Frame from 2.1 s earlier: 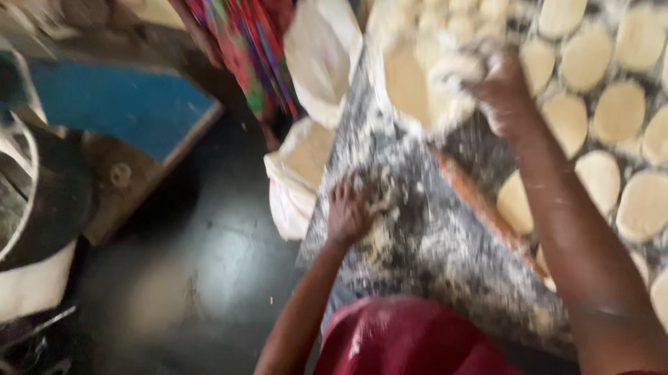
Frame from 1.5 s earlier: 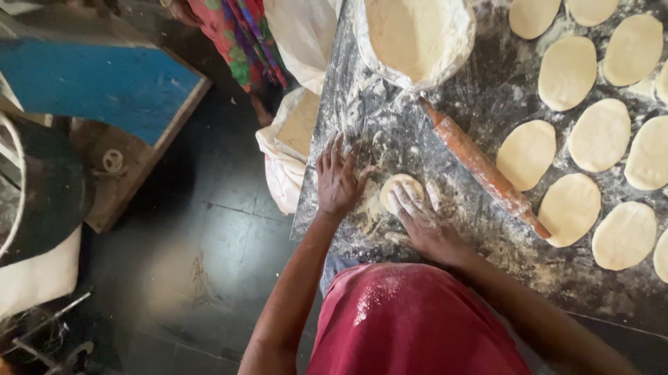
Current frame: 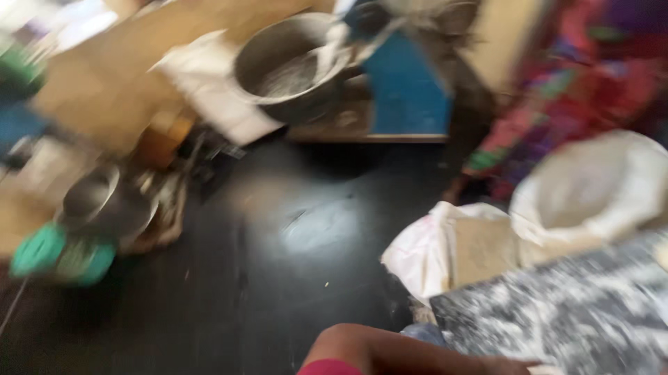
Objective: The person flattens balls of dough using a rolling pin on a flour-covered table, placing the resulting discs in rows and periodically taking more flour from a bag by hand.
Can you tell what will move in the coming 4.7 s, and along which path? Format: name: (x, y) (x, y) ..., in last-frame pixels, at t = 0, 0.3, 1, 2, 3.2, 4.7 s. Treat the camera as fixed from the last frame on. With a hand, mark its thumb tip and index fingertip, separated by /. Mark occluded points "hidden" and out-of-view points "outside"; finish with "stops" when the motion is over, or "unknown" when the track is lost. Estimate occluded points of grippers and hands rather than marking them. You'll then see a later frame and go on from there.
wooden rolling pin: hidden hidden outside (551, 340) outside (508, 344)
piece of pale dough: hidden hidden (510, 369) (546, 357) stops
left hand: outside/(514, 345) outside/(508, 346) outside (520, 275)/(524, 237) (500, 332)/(503, 277) (474, 357)/(489, 318)
right hand: (546, 344)/(569, 317) (540, 306)/(557, 279) outside outside/(661, 365) outside outside

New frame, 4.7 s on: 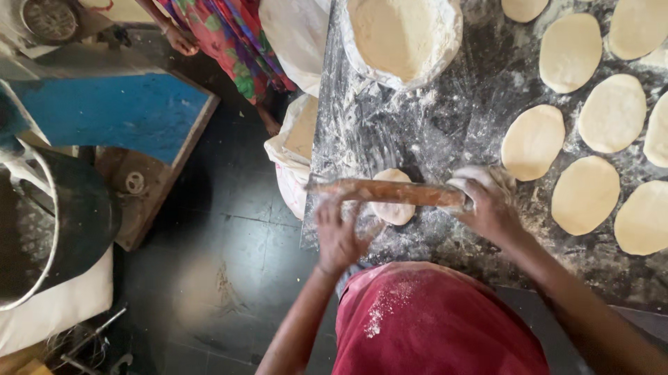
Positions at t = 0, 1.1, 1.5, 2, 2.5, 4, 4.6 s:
wooden rolling pin: (388, 192) (401, 232) (393, 162) (401, 196) (399, 236) (411, 171) (402, 182)
piece of pale dough: (394, 197) (394, 197) (394, 197) (394, 197) (394, 197) (366, 177) (396, 197)
left hand: (384, 224)/(363, 190) (369, 258)/(336, 207) (343, 143)/(314, 118) (361, 203)/(334, 167) (368, 255)/(337, 209) (381, 208)/(376, 205) (410, 256)/(408, 205)
right hand: (448, 212)/(452, 182) (449, 246)/(453, 195) (431, 136)/(440, 95) (437, 180)/(442, 140) (442, 240)/(442, 197) (432, 198)/(431, 155) (448, 211)/(450, 174)

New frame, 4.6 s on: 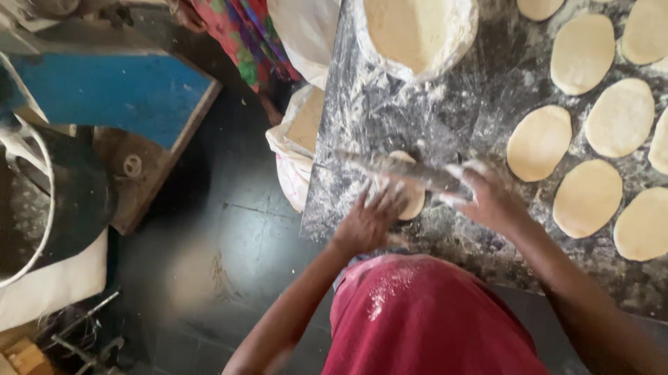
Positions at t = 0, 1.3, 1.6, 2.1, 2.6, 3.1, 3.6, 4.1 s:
wooden rolling pin: (405, 173) (403, 220) (400, 142) (416, 228) (449, 186) (459, 182) (467, 175) (467, 175)
piece of pale dough: (400, 186) (401, 173) (401, 173) (401, 173) (408, 194) (410, 195) (468, 195) (518, 122)
left hand: (408, 247)/(409, 197) (366, 240)/(332, 193) (349, 123)/(318, 94) (361, 215)/(332, 180) (394, 170)/(383, 134) (403, 180)/(396, 165) (461, 199)/(467, 184) (471, 165)/(474, 140)
right hand: (448, 205)/(452, 169) (449, 234)/(455, 183) (439, 121)/(448, 81) (462, 245)/(473, 216) (490, 231)/(511, 207) (495, 226)/(512, 203) (450, 222)/(448, 202) (512, 119)/(505, 98)

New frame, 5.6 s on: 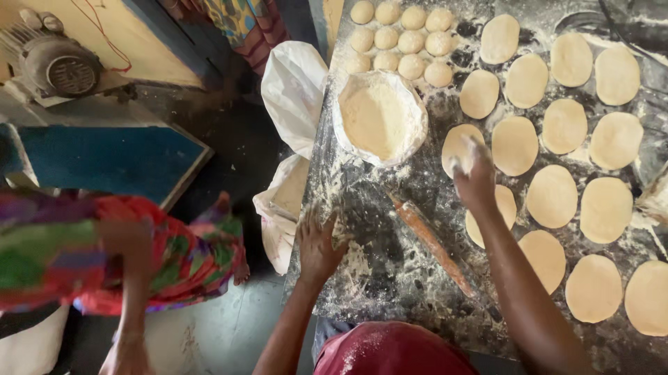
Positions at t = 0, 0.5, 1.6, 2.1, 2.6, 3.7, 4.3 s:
piece of pale dough: (462, 151) (448, 151) stops
piece of pale dough: (438, 74) (420, 70) (365, 122) (360, 133) (362, 129) hidden (393, 204)
right hand: (453, 160)/(466, 135) (409, 91)/(430, 64) (373, 135)/(362, 110) (376, 129)/(370, 130) (368, 137)/(367, 111) (371, 136)/(371, 119) (406, 214)/(388, 186)

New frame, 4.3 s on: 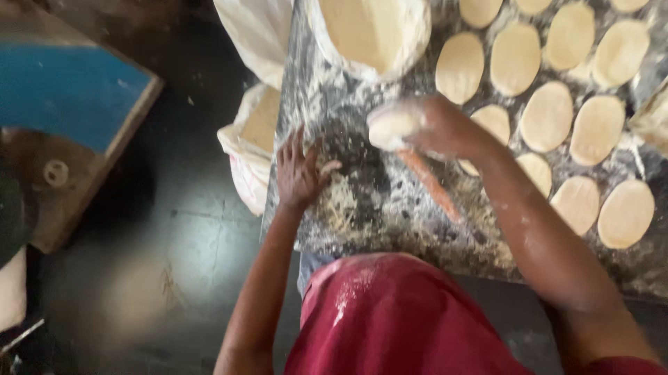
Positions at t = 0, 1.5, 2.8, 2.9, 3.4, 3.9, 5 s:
wooden rolling pin: (430, 185) (424, 156) (368, 215) (366, 191) (370, 222) (358, 175) (475, 115)
piece of pale dough: (394, 128) (352, 185) (352, 185) (352, 185) (352, 185) (352, 185) (375, 188)
left hand: (338, 166)/(319, 135) (317, 200)/(299, 175) (321, 222)/(290, 177) (314, 185)/(280, 148) (324, 223)/(290, 179) (305, 151)/(274, 121) (372, 173)/(369, 159)
right hand: (405, 141)/(386, 110) (430, 203)/(452, 166) (415, 203)/(415, 158) (410, 166)/(415, 128) (406, 223)/(411, 168) (401, 156)/(408, 112) (472, 188)/(487, 165)

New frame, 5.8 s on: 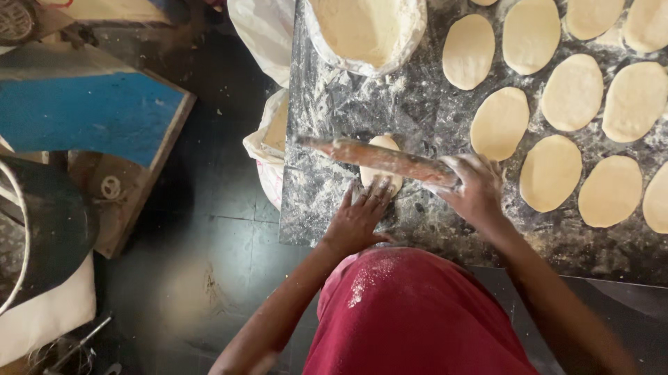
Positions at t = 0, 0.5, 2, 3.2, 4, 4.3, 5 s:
wooden rolling pin: (384, 160) (385, 201) (383, 196) (457, 181) (469, 160) stops
left hand: (396, 239)/(392, 192) (343, 209)/(321, 161) (341, 197)/(315, 149) (355, 175)/(333, 150) (405, 196)/(387, 146) (346, 156)/(309, 123) (343, 155)/(309, 124)
right hand: (436, 187)/(446, 159) (426, 207)/(437, 163) (424, 203)/(439, 157) (481, 229)/(509, 212) (466, 141)/(493, 110) outside outside

